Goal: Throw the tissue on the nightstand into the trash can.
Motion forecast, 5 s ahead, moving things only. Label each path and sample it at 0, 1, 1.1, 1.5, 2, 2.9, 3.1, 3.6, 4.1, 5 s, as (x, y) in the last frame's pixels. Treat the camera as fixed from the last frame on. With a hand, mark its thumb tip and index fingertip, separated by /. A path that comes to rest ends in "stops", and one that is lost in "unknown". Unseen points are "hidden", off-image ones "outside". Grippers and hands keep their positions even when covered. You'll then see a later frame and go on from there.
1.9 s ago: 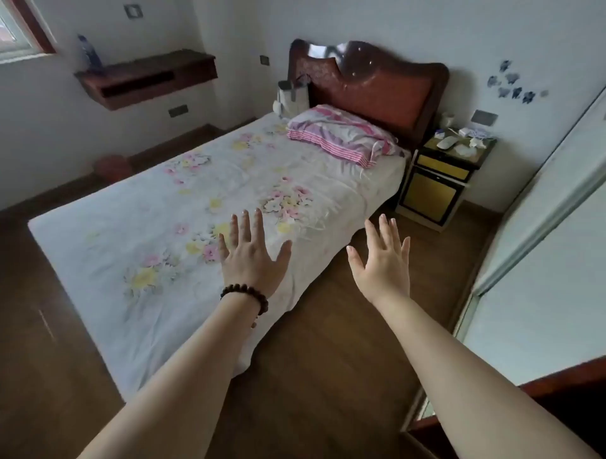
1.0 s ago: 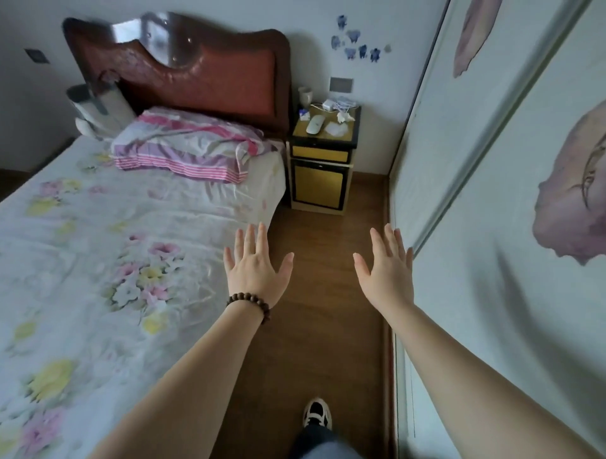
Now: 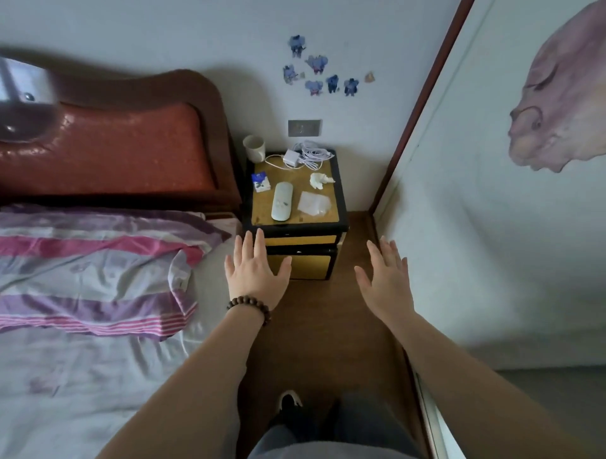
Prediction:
flat translucent white tissue: (313, 203) (313, 203) (313, 203) (312, 202) (292, 192) outside outside hidden hidden hidden
crumpled white tissue: (320, 180) (320, 180) (320, 180) (314, 180) (308, 184) (166, 443) outside hidden hidden hidden
left hand: (287, 253)/(256, 226) (337, 200)/(302, 185) (332, 204)/(302, 189) (310, 198)/(306, 196) (289, 186)/(284, 189) outside outside unknown
right hand: (358, 264)/(370, 240) (343, 183)/(342, 172) (339, 185)/(338, 174) (316, 183)/(313, 171) (315, 184)/(306, 179) (182, 445)/(155, 448) outside unknown

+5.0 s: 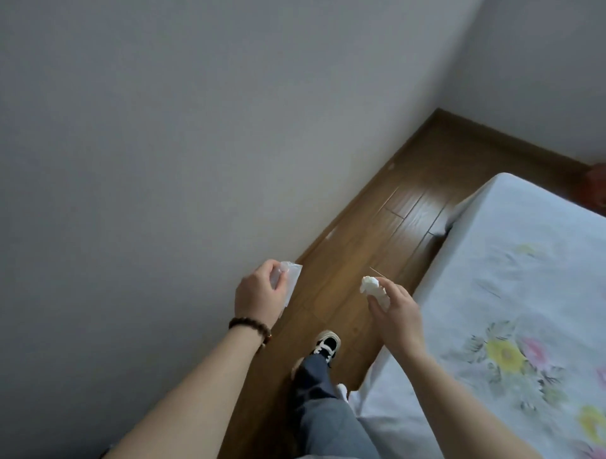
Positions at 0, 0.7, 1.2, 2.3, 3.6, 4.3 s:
flat translucent white tissue: (288, 280) (429, 120) (496, 63) outside outside outside
crumpled white tissue: (374, 290) (476, 149) (534, 86) outside outside outside
left hand: (284, 269)/(280, 272) (431, 110)/(425, 114) (499, 54)/(494, 59) outside outside outside
right hand: (369, 299)/(372, 281) (473, 153)/(479, 146) (530, 89)/(536, 86) outside outside outside

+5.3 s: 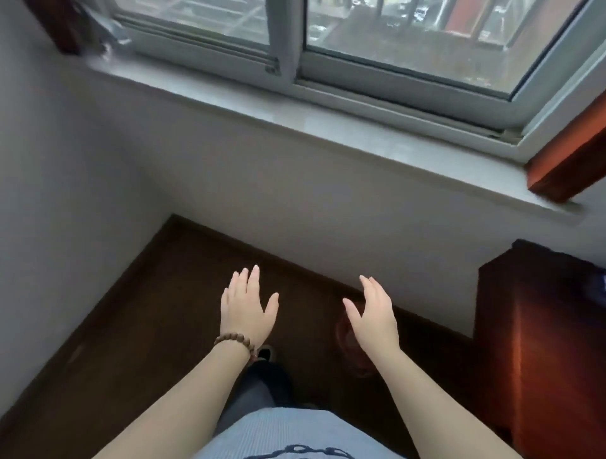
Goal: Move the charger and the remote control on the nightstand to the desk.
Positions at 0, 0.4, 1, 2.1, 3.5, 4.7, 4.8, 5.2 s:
left hand: (274, 290)/(253, 264) (64, 390)/(16, 393) outside unknown
right hand: (346, 297)/(362, 275) (175, 317)/(179, 287) outside unknown

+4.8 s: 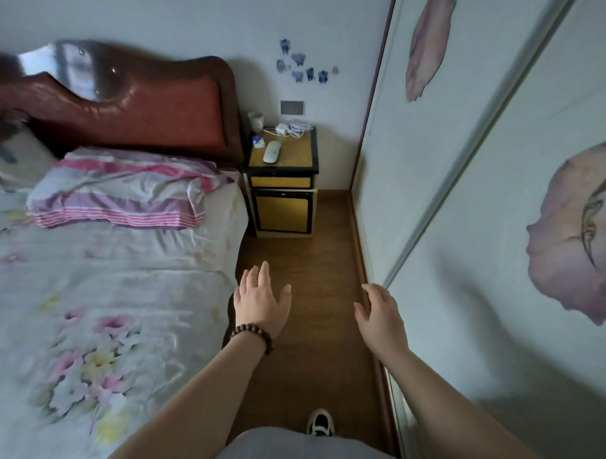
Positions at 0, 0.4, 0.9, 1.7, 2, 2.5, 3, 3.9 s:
pale oblong case (remote control): (272, 151) (272, 151) (272, 151) (273, 155) (274, 149) (273, 149) (260, 135) (192, 213)
white charger with coiled cable: (292, 129) (292, 129) (292, 129) (292, 129) (290, 128) (290, 136) (282, 124) (196, 168)
left hand: (287, 282)/(262, 260) (278, 200)/(258, 189) (262, 131)/(249, 125) (281, 152)/(267, 146) (282, 143)/(266, 139) (281, 141)/(265, 140) (270, 127)/(252, 125) (206, 191)/(180, 208)
right hand: (356, 302)/(363, 284) (331, 212)/(337, 202) (304, 131)/(308, 126) (300, 125)/(300, 121) (286, 124)/(292, 116) (289, 134)/(290, 128) (286, 119)/(284, 113) (205, 159)/(188, 153)

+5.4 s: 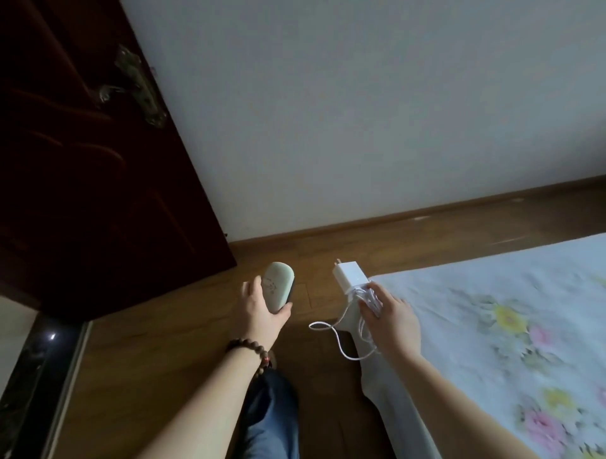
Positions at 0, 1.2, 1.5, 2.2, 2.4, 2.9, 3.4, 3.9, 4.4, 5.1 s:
pale oblong case (remote control): (276, 288) (442, 102) (500, 102) outside outside outside outside outside outside hidden
white charger with coiled cable: (357, 294) (464, 121) (525, 117) outside outside outside outside outside outside hidden
left hand: (291, 304)/(261, 279) (444, 111)/(440, 95) (501, 109)/(499, 95) outside outside outside outside outside outside unknown
right hand: (360, 301)/(366, 281) (463, 130)/(476, 127) (527, 124)/(541, 123) outside outside outside outside outside outside unknown

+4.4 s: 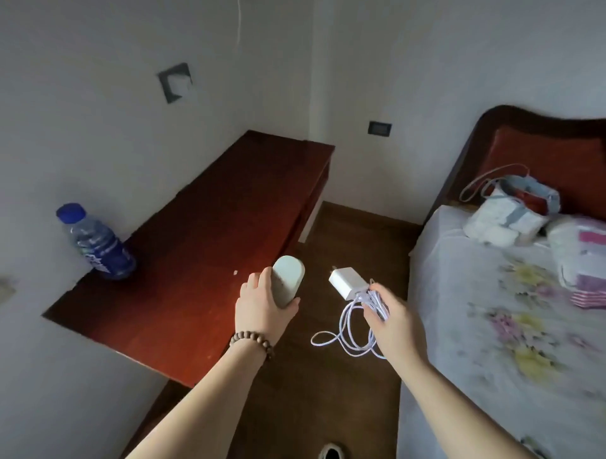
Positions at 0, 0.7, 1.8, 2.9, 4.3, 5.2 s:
pale oblong case (remote control): (285, 281) (269, 182) (252, 187) (253, 183) (226, 206) (179, 217)
white charger with coiled cable: (358, 304) (324, 131) (267, 151) (255, 142) stops
left hand: (297, 297)/(272, 268) (279, 187)/(257, 172) (261, 189)/(243, 175) (261, 184)/(241, 172) (235, 209)/(210, 196) (210, 218)/(190, 201)
right hand: (363, 310)/(369, 287) (328, 131)/(328, 124) (267, 150)/(257, 143) (259, 146)/(246, 140) (244, 195)/(227, 186) (225, 213)/(216, 205)

